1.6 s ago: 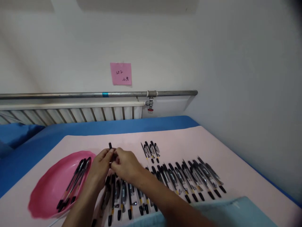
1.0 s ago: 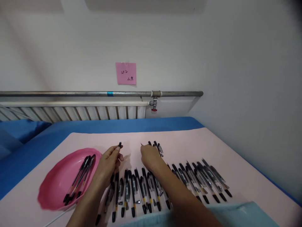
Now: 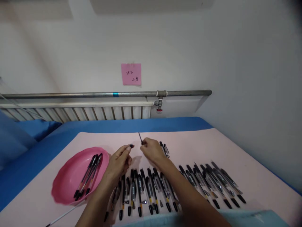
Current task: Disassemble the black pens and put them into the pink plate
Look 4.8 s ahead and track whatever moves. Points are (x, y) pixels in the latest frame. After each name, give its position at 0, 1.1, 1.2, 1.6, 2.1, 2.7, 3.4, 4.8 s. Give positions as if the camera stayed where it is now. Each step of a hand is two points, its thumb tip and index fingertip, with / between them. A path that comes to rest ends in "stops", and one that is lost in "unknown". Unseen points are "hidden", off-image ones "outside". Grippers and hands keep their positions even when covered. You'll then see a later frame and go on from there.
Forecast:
black pen barrel: (126, 153) (129, 153) (131, 154) (126, 156) (126, 157) (130, 159) stops
thin black ink refill: (142, 141) (147, 132) (141, 135) (132, 142) (131, 142) (136, 143) hidden hidden
small silver pen tip: hidden hidden hidden hidden hidden (140, 138) (134, 142) (133, 144)
right hand: (145, 150)/(143, 148) (143, 136)/(142, 137) (139, 141)/(138, 142) (157, 138)/(155, 140) unknown

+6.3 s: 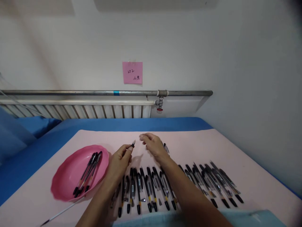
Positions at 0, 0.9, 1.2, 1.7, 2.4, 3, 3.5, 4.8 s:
black pen barrel: (129, 153) (129, 152) (130, 154) (131, 154) (99, 159) (97, 161) (97, 161) (91, 175)
black pen barrel: hidden hidden hidden hidden hidden (156, 151) (151, 146) (124, 186)
clear and black pen cap: hidden (145, 138) (141, 137) (137, 140) (103, 149) (101, 155) (101, 157) (98, 161)
left hand: (133, 147)/(134, 148) (134, 148)/(135, 151) (134, 149)/(136, 152) (133, 148)/(135, 150) (102, 153)/(102, 158) (99, 155)/(99, 161) (99, 155)/(98, 157) (124, 165)/(130, 163)
right hand: (143, 136)/(141, 138) (146, 140)/(145, 134) (141, 137)/(143, 131) (138, 140)/(139, 134) (150, 131)/(147, 130) (158, 149)/(155, 148) (150, 144)/(149, 141) (211, 199)/(203, 195)

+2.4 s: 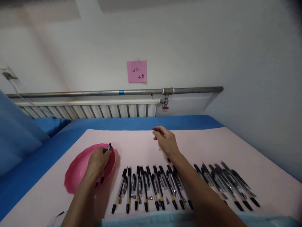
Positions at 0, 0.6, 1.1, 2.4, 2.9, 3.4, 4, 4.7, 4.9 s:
black pen barrel: (106, 158) (104, 159) (104, 159) (99, 172) stops
black pen barrel: hidden (162, 150) (157, 145) (131, 182) (100, 178) (152, 176) (148, 160) (153, 165) (154, 165)
thin black ink refill: hidden hidden hidden (168, 152) (168, 152) (168, 152) (165, 146) (166, 137) (171, 135)
clear and black pen cap: (109, 148) (108, 153) (108, 155) (105, 159) stops
left hand: (108, 152)/(108, 156) (105, 153)/(106, 160) (106, 153)/(105, 156) (131, 163)/(136, 162) (100, 163)/(103, 164) (154, 160)/(157, 160) (149, 150)/(153, 151) (156, 154)/(158, 155) (156, 155)/(159, 155)
right hand: (155, 130)/(152, 129) (164, 148)/(160, 147) (156, 143)/(154, 140) (221, 200)/(213, 196) (218, 211)/(208, 208) (204, 182)/(196, 182) (169, 151)/(167, 151) (165, 145)/(163, 142) (166, 141)/(166, 141)

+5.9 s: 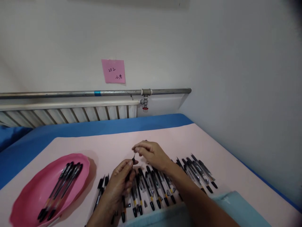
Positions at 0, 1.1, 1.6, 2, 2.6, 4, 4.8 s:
black pen barrel: (129, 172) (128, 172) (126, 172) (124, 173) (124, 174) (124, 175) (122, 173)
small silver pen tip: hidden (134, 153) (131, 156) (130, 155) (130, 156) stops
left hand: (132, 160)/(135, 161) (133, 160)/(136, 163) (130, 159)/(133, 163) (128, 160)/(130, 165) (129, 160)/(131, 163) (130, 159)/(132, 164) (128, 160)/(131, 166)
right hand: (137, 147)/(133, 147) (135, 151)/(133, 150) (132, 154)/(131, 155) (131, 154)/(127, 154) (129, 154)/(129, 156) stops

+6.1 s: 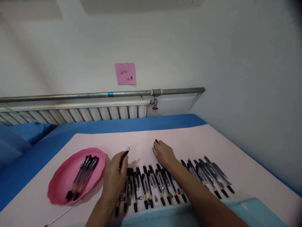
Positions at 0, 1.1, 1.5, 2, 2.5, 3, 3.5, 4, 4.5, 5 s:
black pen barrel: (122, 162) (131, 164) (128, 166) (92, 162) (92, 172) stops
black pen barrel: (156, 145) (156, 145) (156, 145) (156, 145) (157, 149) (123, 166) (126, 167) (130, 169) (132, 169) (134, 171)
thin black ink refill: hidden hidden hidden hidden (160, 145) (160, 145) (158, 145) (153, 140) (150, 141) (150, 144)
small silver pen tip: (128, 149) (138, 154) hidden hidden hidden hidden hidden hidden hidden hidden
clear and black pen cap: (157, 143) (145, 144) (135, 156) (97, 153) (95, 159) stops
left hand: (125, 157)/(126, 152) (136, 161)/(139, 158) (136, 161)/(137, 156) (97, 155)/(96, 157) (123, 156)/(123, 151) (124, 155)/(123, 153) (128, 155)/(128, 154) (134, 157)/(136, 156) (137, 159)/(140, 160) (139, 162)/(140, 165)
right hand: (154, 147)/(155, 148) (143, 144)/(146, 145) (136, 155)/(138, 157) (161, 140)/(159, 141) (159, 153)/(156, 150) (138, 162)/(137, 161) (163, 151)/(159, 150) (152, 143)/(151, 143) (148, 144)/(149, 144) (149, 147)/(149, 146)

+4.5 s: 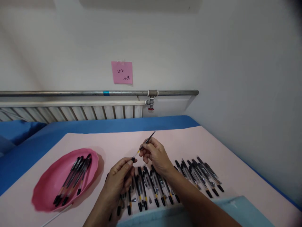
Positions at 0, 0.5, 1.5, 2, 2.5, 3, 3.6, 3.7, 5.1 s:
thin black ink refill: (146, 143) (146, 145) (129, 153) (135, 157) (135, 159) hidden hidden hidden hidden
small silver pen tip: hidden hidden hidden (148, 145) (137, 155) (135, 157) stops
right hand: (144, 145)/(145, 145) (145, 148)/(144, 147) (161, 152)/(158, 152) (151, 146)/(146, 144) (138, 152)/(136, 150) (135, 153)/(137, 150) (134, 156)/(134, 153) stops

